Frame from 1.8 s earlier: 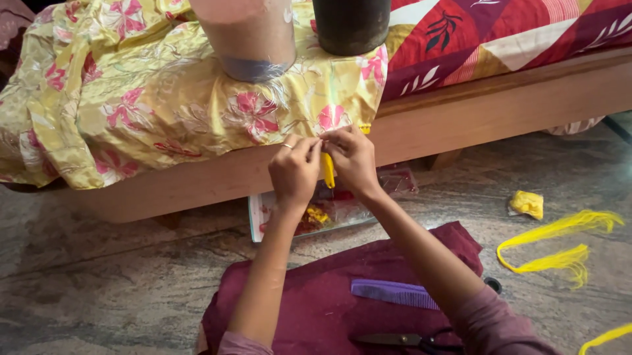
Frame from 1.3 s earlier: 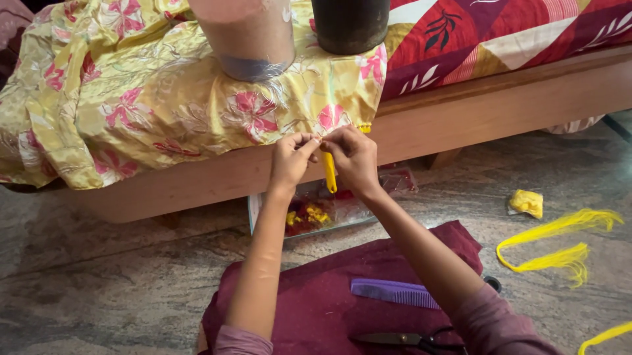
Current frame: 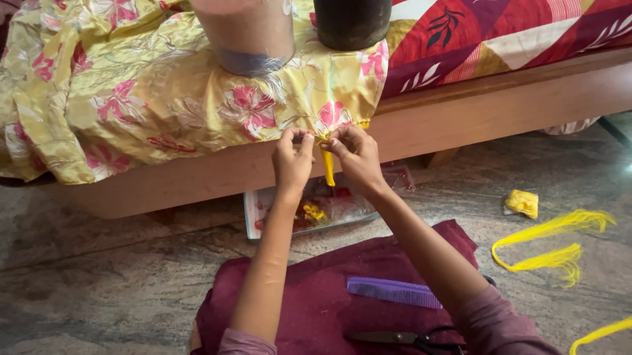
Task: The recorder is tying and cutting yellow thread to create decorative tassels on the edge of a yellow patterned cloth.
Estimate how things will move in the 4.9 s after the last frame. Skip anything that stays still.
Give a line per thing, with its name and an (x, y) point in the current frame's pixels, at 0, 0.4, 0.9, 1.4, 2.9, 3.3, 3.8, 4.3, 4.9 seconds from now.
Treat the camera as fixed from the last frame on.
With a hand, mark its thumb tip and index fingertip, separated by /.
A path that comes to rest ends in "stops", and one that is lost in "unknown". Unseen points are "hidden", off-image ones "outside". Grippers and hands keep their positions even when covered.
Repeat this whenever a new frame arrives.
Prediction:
short folded yellow thread bundle: (329, 166) (326, 166) (326, 163) (330, 167) (320, 169) (325, 164) (317, 170) (331, 168) (331, 165)
right hand: (331, 141)/(332, 140) (333, 135)/(333, 136) (336, 137)/(336, 137) (334, 134)/(332, 134) (334, 129)/(334, 133) (336, 135)/(333, 141) (331, 136)/(327, 142) (333, 143)/(334, 139) (327, 137)/(330, 124)

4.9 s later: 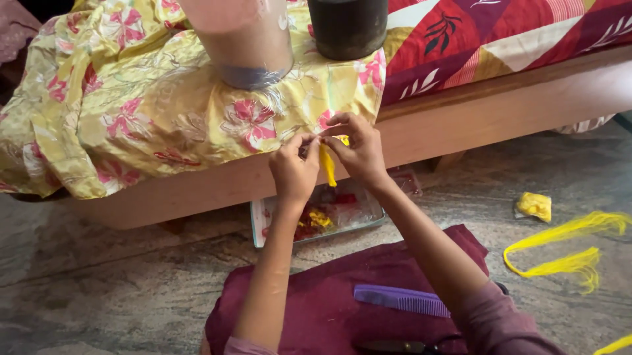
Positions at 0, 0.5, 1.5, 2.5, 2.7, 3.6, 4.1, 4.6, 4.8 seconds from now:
black-handled scissors: (417, 347) (417, 347) (417, 347) (417, 347) (417, 347) (421, 288) (372, 200) (366, 189) (365, 190)
short folded yellow thread bundle: (328, 165) (320, 190) (334, 157) (324, 172) stops
left hand: (316, 139)/(315, 138) (317, 136)/(310, 134) (318, 120)/(333, 131) (311, 145)/(304, 131) (314, 145)/(301, 134) (297, 138)/(297, 139) stops
right hand: (326, 139)/(329, 126) (327, 134)/(324, 131) (341, 120)/(336, 118) (348, 198)/(349, 191) (392, 277)/(391, 272) (434, 308)/(433, 296) (375, 212)/(381, 218) (370, 198)/(379, 206) (370, 200)/(380, 208)

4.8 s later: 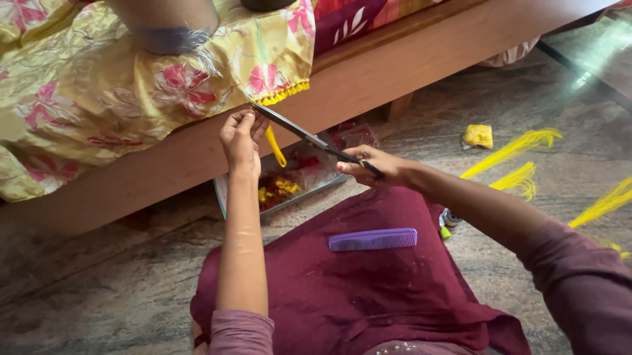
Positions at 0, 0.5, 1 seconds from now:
black-handled scissors: (322, 145) (348, 157) (362, 138)
left hand: (248, 111)/(250, 113) (255, 115)/(248, 110) (265, 111)/(266, 112)
right hand: (337, 165)/(349, 172) (362, 180)/(375, 183) (378, 164)/(394, 162)

